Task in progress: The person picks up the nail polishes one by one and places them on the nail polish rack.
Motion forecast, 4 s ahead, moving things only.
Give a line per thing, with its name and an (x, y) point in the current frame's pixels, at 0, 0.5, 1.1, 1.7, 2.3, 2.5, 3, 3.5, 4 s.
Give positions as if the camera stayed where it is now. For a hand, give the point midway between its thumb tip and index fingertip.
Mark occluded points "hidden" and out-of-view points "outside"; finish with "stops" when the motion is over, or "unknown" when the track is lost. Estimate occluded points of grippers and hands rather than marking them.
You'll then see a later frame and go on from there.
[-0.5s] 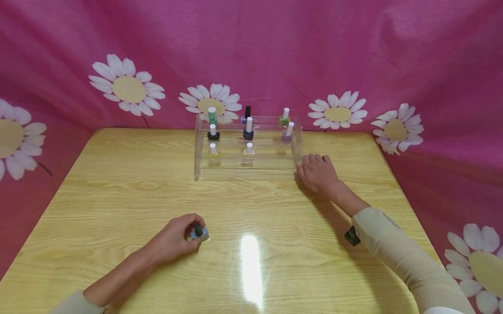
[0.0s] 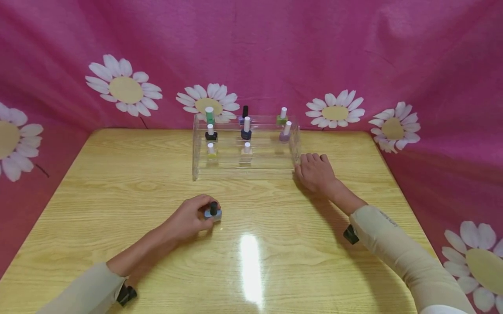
light blue nail polish bottle with black cap: (213, 212) (233, 183) (261, 163) (274, 154) (284, 149) (285, 147) (286, 149) stops
left hand: (221, 213) (241, 185) (265, 162) (279, 154) (289, 148) (290, 147) (291, 148) stops

